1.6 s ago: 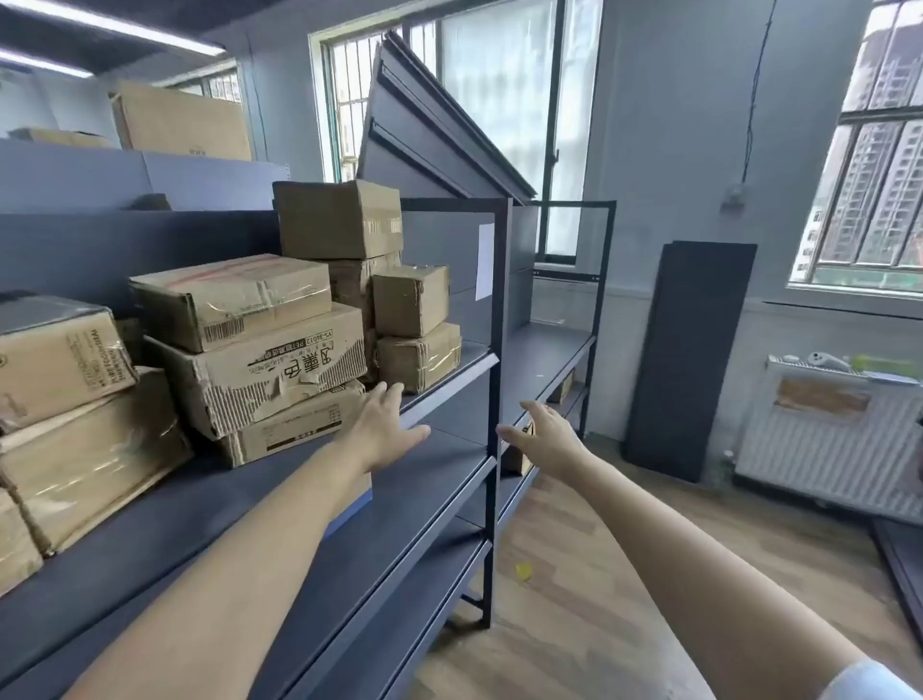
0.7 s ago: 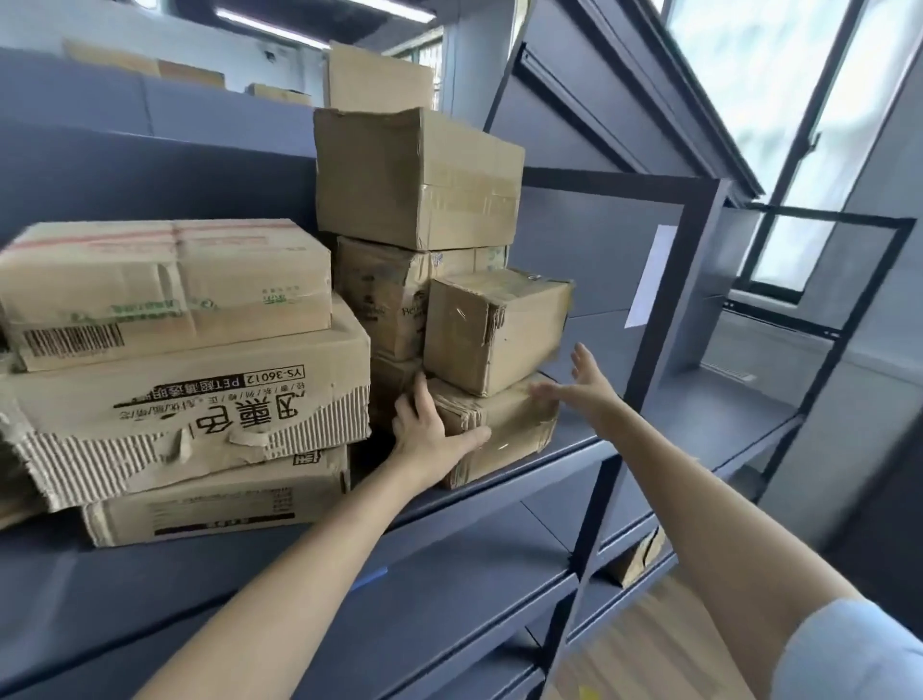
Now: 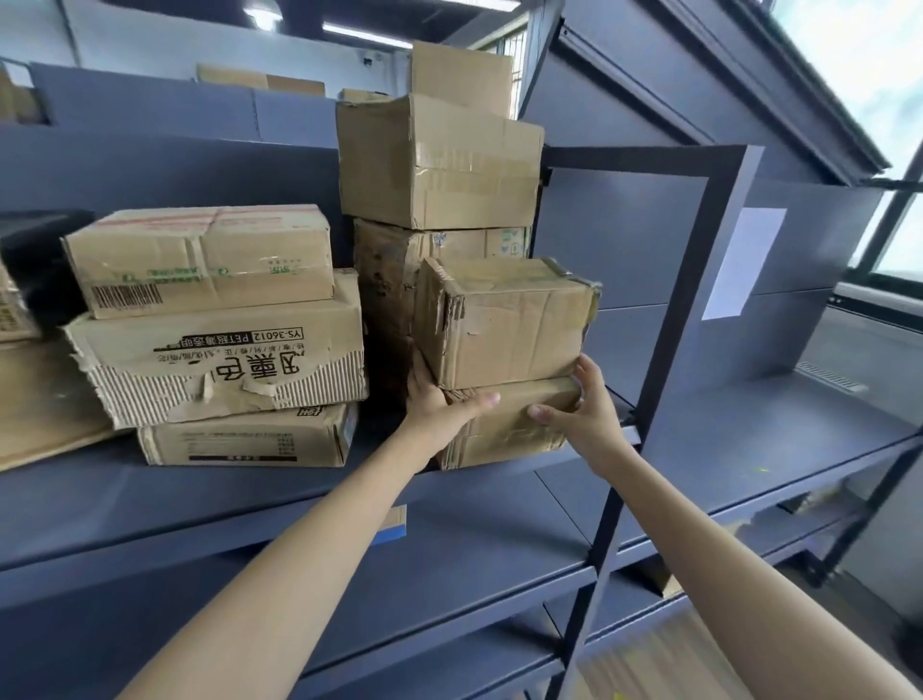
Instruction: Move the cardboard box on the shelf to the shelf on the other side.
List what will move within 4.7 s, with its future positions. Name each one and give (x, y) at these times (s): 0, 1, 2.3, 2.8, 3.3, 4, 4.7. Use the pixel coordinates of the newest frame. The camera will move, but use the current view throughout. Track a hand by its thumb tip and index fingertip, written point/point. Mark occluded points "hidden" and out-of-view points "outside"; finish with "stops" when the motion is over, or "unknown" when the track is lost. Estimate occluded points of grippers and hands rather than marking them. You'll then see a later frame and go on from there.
small plain cardboard box: (505, 320) (427, 247) (175, 24) (166, 19) (166, 19) (155, 9) outside
small taped cardboard box: (505, 421) (425, 405) (211, 181) (215, 176) (215, 176) (208, 170) (184, 139)
cardboard box with red print: (205, 258) (205, 258) (205, 258) (205, 258) (205, 258) (224, 265) (210, 253)
wide torn cardboard box with black lettering: (224, 358) (224, 358) (224, 358) (224, 358) (224, 358) (243, 355) (230, 361)
flat printed cardboard box: (248, 439) (248, 439) (248, 439) (248, 439) (248, 439) (251, 444) (241, 459)
left hand: (501, 393)/(421, 351) (404, 385)/(312, 279) (159, 127)/(134, 111) (160, 166)/(82, 117) (150, 360)/(126, 364) (193, 416)/(172, 373) (181, 431)/(160, 382)
right hand: (523, 411)/(558, 357) (458, 376)/(511, 298) (244, 143)/(294, 96) (263, 178)/(312, 136) (301, 375)/(359, 345) (270, 438)/(335, 368) (257, 460)/(330, 382)

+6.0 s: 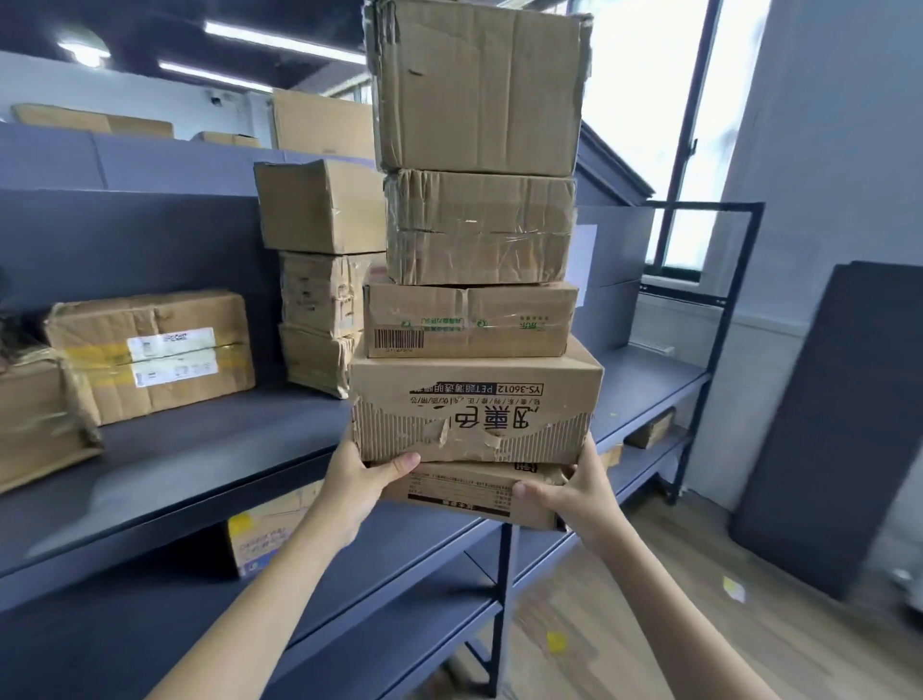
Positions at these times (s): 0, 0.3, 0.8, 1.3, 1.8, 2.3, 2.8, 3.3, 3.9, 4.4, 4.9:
small plain cardboard box: (479, 89) (570, 124) (670, 158) (712, 180) (701, 196) (643, 214) (603, 249) (566, 279) (585, 341) (633, 344) (633, 344)
small taped cardboard box: (479, 228) (565, 250) (664, 261) (706, 255) (708, 260) (661, 269) (620, 294) (592, 314) (564, 319) (583, 309) (619, 310)
cardboard box with red print: (469, 319) (553, 333) (650, 326) (692, 306) (704, 303) (667, 302) (626, 319) (602, 338) (578, 343) (607, 317) (607, 317)
wide torn cardboard box with black lettering: (475, 407) (549, 418) (644, 398) (683, 367) (696, 354) (658, 346) (620, 359) (599, 378) (576, 382) (589, 372) (589, 372)
flat printed cardboard box: (473, 492) (546, 499) (638, 464) (675, 417) (696, 396) (668, 379) (630, 383) (613, 398) (601, 398) stops
left hand: (417, 460)/(397, 424) (494, 462)/(470, 423) (595, 433)/(576, 401) (639, 392)/(624, 364) (661, 378)/(643, 359) (633, 370)/(618, 358) (601, 378)/(581, 368) (587, 397)/(566, 387) (559, 396)/(536, 398) (578, 335)/(550, 327) (585, 340)/(553, 334)
right hand: (516, 493)/(539, 426) (588, 514)/(613, 444) (680, 470)/(709, 423) (707, 423)/(739, 390) (723, 401)/(742, 369) (686, 378)/(694, 357) (644, 380)/(648, 367) (626, 397)/(626, 383) (619, 402)/(608, 380) (606, 313)/(609, 302) (623, 329)/(639, 304)

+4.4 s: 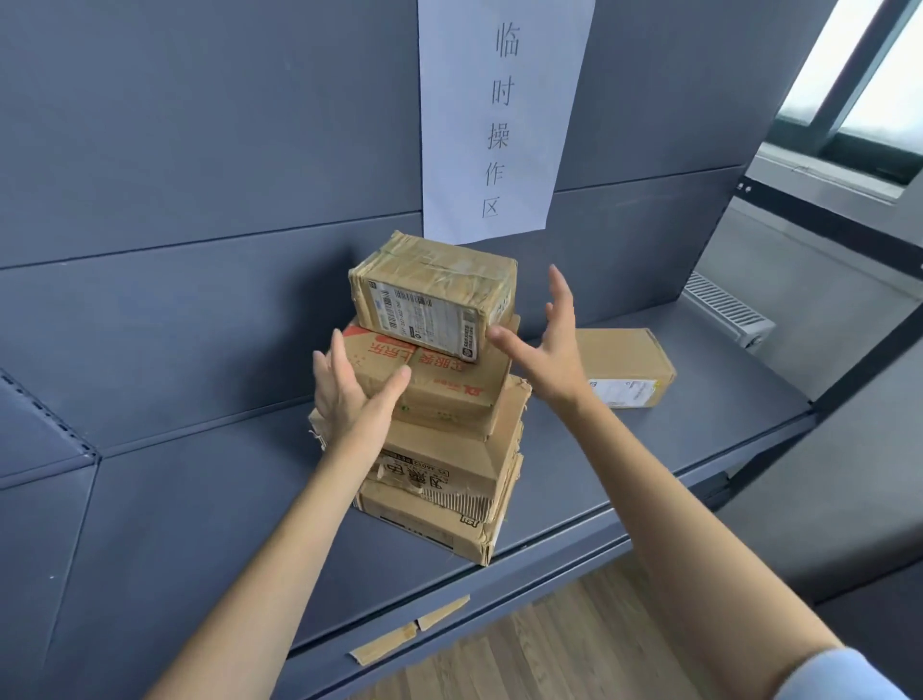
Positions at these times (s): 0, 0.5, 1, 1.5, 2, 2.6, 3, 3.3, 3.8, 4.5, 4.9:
small taped cardboard box: (434, 293) (587, 289) (546, 411) stops
cardboard box with red print: (430, 375) (430, 375) (456, 349) (392, 353) (378, 362) stops
wide torn cardboard box with black lettering: (425, 455) (425, 455) (429, 439) (407, 444) (273, 460) stops
flat printed cardboard box: (437, 520) (437, 520) (409, 501) (472, 498) stops
left hand: (403, 365)/(332, 329) (434, 374)/(354, 342) (526, 475)/(446, 429) (377, 484)/(324, 442) (140, 606)/(84, 548) unknown
right hand: (483, 324)/(546, 271) (576, 347)/(646, 284) (552, 397)/(578, 355) (419, 402)/(409, 333) (204, 536)/(182, 453) unknown

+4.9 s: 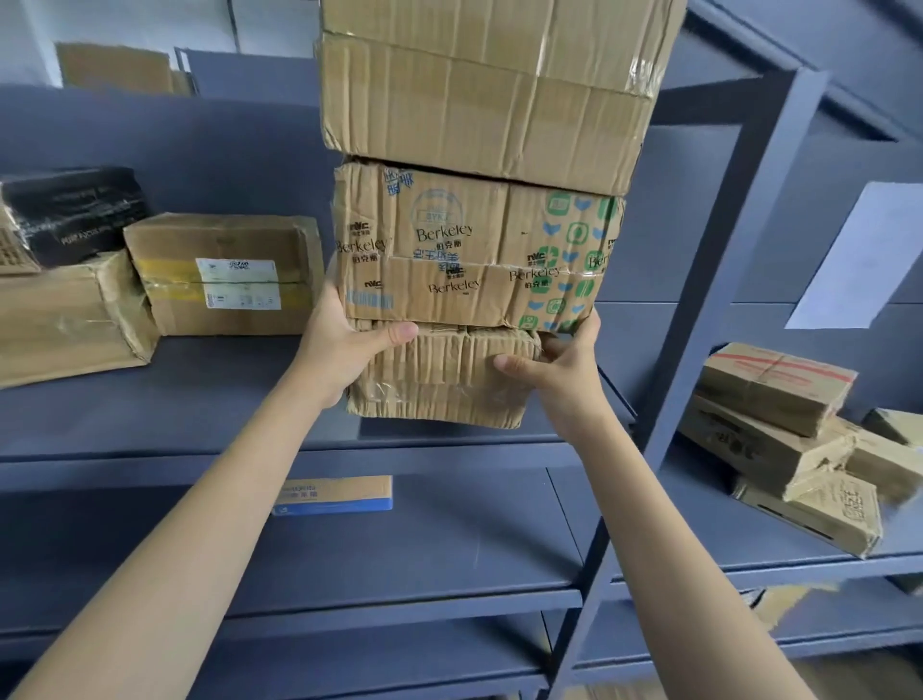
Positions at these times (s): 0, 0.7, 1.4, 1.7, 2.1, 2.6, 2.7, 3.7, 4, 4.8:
large plain cardboard box: (493, 87) (716, 154) (792, 203) (706, 222) (695, 247) outside outside outside outside (922, 313)
Berkeley box with green and blue print: (476, 248) (680, 373) (898, 480) (811, 480) (805, 515) outside outside outside outside outside
crumpled ribbed cardboard box: (444, 375) (611, 526) (795, 634) (720, 628) (709, 660) outside outside outside outside outside
left hand: (422, 331)/(369, 264) (606, 495)/(528, 378) (813, 610)/(708, 466) (732, 604)/(643, 472) (707, 622)/(622, 477) (920, 672)/(845, 542) outside/(860, 523) outside outside outside/(890, 404)
right hand: (491, 368)/(553, 305) (697, 538)/(771, 434) (899, 652)/outside (825, 645)/(906, 553) (805, 684)/(881, 586) outside outside outside outside outside

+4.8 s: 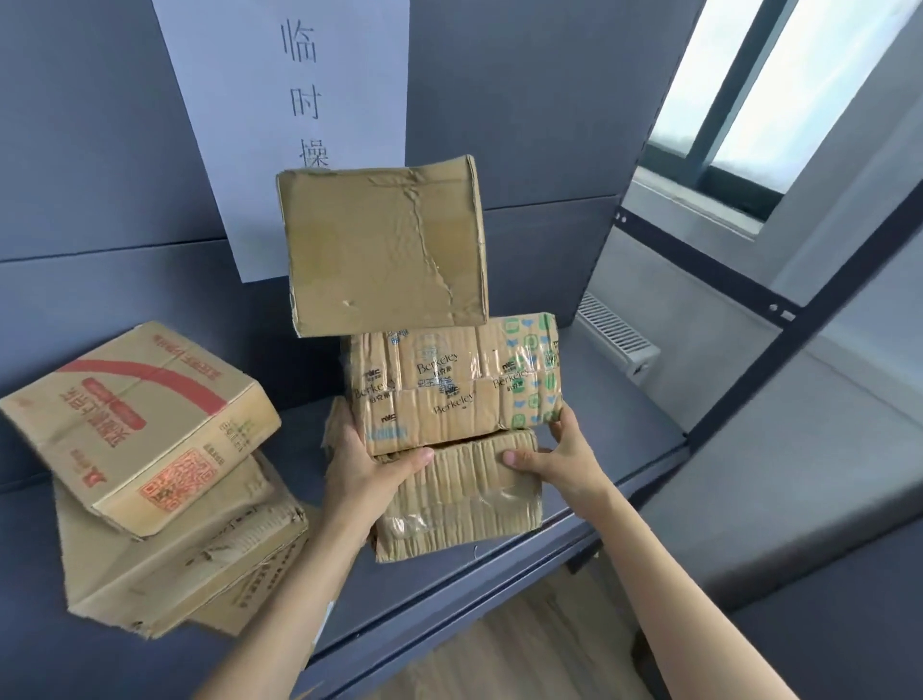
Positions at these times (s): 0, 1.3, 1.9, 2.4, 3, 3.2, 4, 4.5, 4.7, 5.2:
large plain cardboard box: (384, 248) (433, 313) (433, 313) (433, 313) hidden hidden hidden hidden hidden hidden
Berkeley box with green and blue print: (454, 381) (603, 356) (635, 372) (635, 372) hidden hidden hidden hidden hidden hidden
crumpled ribbed cardboard box: (457, 495) (606, 443) (574, 471) (579, 472) hidden hidden hidden hidden hidden hidden
left hand: (431, 452)/(368, 406) (547, 427)/(515, 418) (459, 469)/(443, 434) outside unknown
right hand: (502, 464)/(529, 406) (628, 405)/(651, 373) (582, 417)/(574, 402) (260, 595)/(212, 555) unknown

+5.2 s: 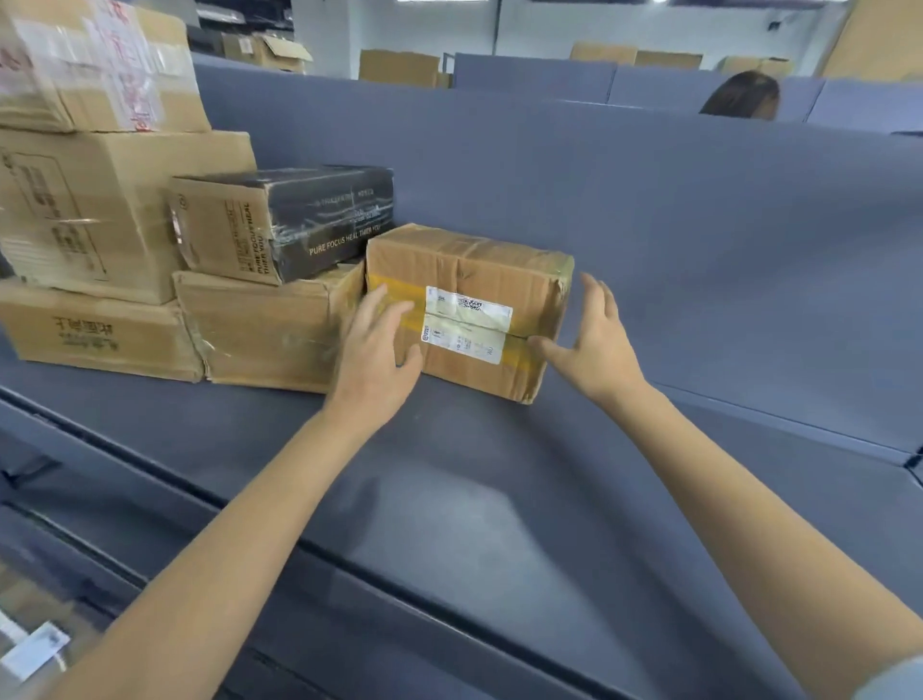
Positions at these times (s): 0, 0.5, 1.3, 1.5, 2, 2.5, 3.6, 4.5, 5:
cardboard box with yellow tape: (469, 310) (468, 314) (562, 390) (563, 393) (552, 399) (523, 415) stops
black and brown box: (283, 221) (283, 221) (283, 221) (283, 221) (283, 221) (280, 221) (538, 296) (624, 322) (624, 322)
worn brown box with clear tape: (267, 329) (267, 329) (267, 329) (267, 329) (267, 329) (267, 329) (267, 329) (290, 308) (425, 113)
left hand: (410, 341)/(406, 299) (416, 282)/(404, 228) (523, 344)/(466, 269) (537, 383)/(515, 302) (446, 281)/(432, 244) (195, 221)/(154, 191) (464, 283)/(424, 227) (231, 299)/(193, 257) (326, 48)/(331, 4)
right hand: (532, 334)/(585, 271) (529, 317)/(572, 262) (676, 371)/(730, 327) (626, 395)/(653, 358) (590, 339)/(604, 309) (357, 262)/(362, 241) (621, 319)/(674, 261) (292, 341)/(333, 295) (513, 115)/(517, 105)

